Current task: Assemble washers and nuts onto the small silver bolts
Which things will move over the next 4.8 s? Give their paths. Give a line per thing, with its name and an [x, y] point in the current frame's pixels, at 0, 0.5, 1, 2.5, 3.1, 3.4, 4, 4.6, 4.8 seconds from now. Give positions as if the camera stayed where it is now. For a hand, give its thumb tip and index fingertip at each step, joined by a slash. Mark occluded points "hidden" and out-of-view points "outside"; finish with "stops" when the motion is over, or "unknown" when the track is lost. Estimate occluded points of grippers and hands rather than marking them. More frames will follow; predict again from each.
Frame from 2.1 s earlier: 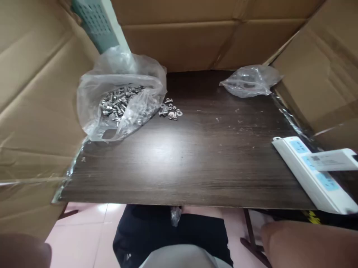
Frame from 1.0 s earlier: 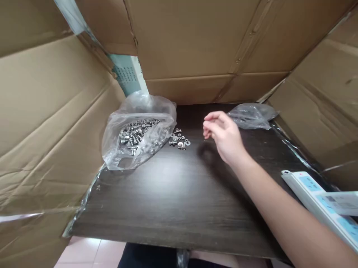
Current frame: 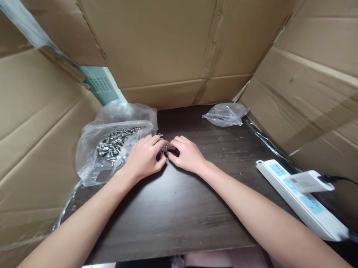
small silver bolt: hidden hidden hidden [166, 145] [168, 142] [167, 144] [166, 149] [165, 155] [165, 155]
left hand: [162, 153]/[166, 146] [163, 151]/[166, 147] [166, 152]/[166, 147] [168, 148]/[171, 143] [166, 145]/[165, 144] [166, 146]/[165, 143] [162, 147]/[157, 156] [161, 152]/[162, 148] [158, 150]/[157, 146]
right hand: [170, 152]/[171, 153] [171, 151]/[171, 151] [171, 151]/[167, 148] [170, 147]/[173, 144] [171, 143]/[172, 139] [173, 144]/[171, 144] [174, 149]/[172, 150] [176, 147]/[172, 148] [176, 147]/[172, 147]

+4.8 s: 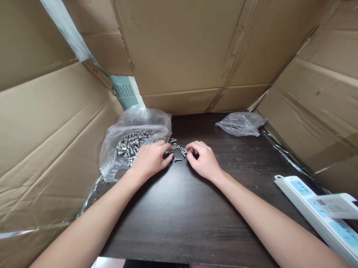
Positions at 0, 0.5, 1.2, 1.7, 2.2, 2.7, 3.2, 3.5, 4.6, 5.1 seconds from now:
left hand: [171, 154]/[171, 149] [168, 155]/[171, 147] [178, 156]/[183, 148] [179, 154]/[184, 147] [173, 151]/[178, 146] [176, 149]/[180, 144] [173, 144]/[178, 147] [177, 147]/[174, 149] [175, 155]/[180, 153] [178, 154]/[182, 154]
right hand: [189, 152]/[185, 152] [189, 152]/[185, 152] [182, 154]/[180, 152] [186, 153]/[182, 151] [188, 152]/[183, 150] [186, 152]/[181, 150] [177, 152]/[181, 152] [179, 151]/[181, 152] [192, 141]/[192, 145] [186, 149]/[185, 147]

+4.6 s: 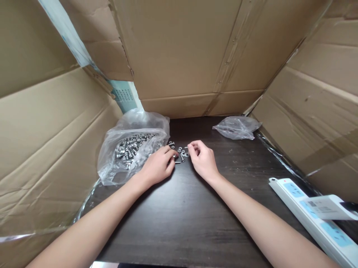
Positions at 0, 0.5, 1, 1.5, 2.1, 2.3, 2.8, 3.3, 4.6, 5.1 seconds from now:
right hand: [189, 145]/[189, 148] [183, 153]/[182, 150] [181, 154]/[181, 156] [185, 153]/[182, 145] [187, 153]/[185, 152] [188, 154]/[186, 155] [189, 156]/[189, 157] [188, 156]/[187, 155] [186, 152]/[183, 151] [185, 154]/[183, 155]

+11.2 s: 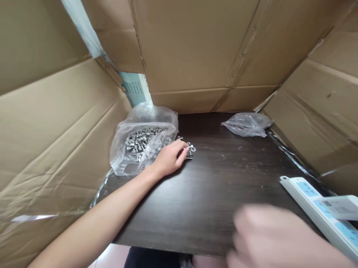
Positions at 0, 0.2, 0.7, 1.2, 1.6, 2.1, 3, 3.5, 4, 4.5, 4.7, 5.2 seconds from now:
small silver bolt: [187, 147] [186, 147] [188, 151] [190, 151] [190, 150] [194, 150] [214, 178] [215, 182] [190, 148] stops
silver washer: [189, 147] [187, 147] [189, 148] [190, 149] [192, 150] [195, 150] [216, 178] [216, 182] [191, 148] hidden hidden hidden
small silver nut: hidden hidden [190, 151] [192, 150] [193, 150] [196, 150] [217, 178] [218, 183] [193, 148] stops
left hand: [187, 149]/[187, 151] [187, 149]/[186, 152] [188, 152]/[186, 157] [189, 152]/[187, 156] [190, 152]/[188, 155] [193, 153]/[192, 157] [212, 178]/[212, 186] [213, 183]/[213, 189] [189, 149]/[184, 155] [190, 152]/[189, 154] [190, 152]/[189, 155] [189, 154]/[191, 151]
right hand: [200, 191]/[198, 182] [203, 145]/[198, 149] [192, 148]/[193, 155] [193, 147]/[196, 157] [201, 139]/[196, 154] [234, 127]/[226, 144] [235, 132]/[221, 137] [230, 132]/[215, 135] [195, 149]/[196, 149] [194, 148]/[197, 157] [194, 146]/[199, 160] [194, 149]/[196, 157]

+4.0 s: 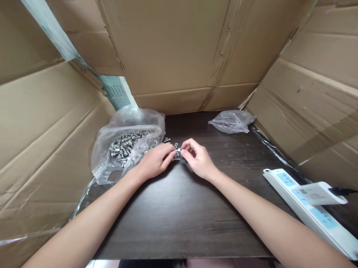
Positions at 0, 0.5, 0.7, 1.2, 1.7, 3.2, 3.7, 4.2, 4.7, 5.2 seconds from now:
left hand: [175, 152]/[171, 158] [177, 154]/[176, 156] [177, 155]/[177, 157] [176, 156]/[178, 153] stops
right hand: [180, 151]/[182, 151] [180, 150]/[184, 159] [180, 148]/[186, 162] [180, 151]/[183, 159] [180, 156]/[180, 153] [180, 149]/[183, 160] [182, 152]/[185, 161] [180, 153]/[181, 156] [181, 153]/[182, 158] [183, 148]/[183, 153]

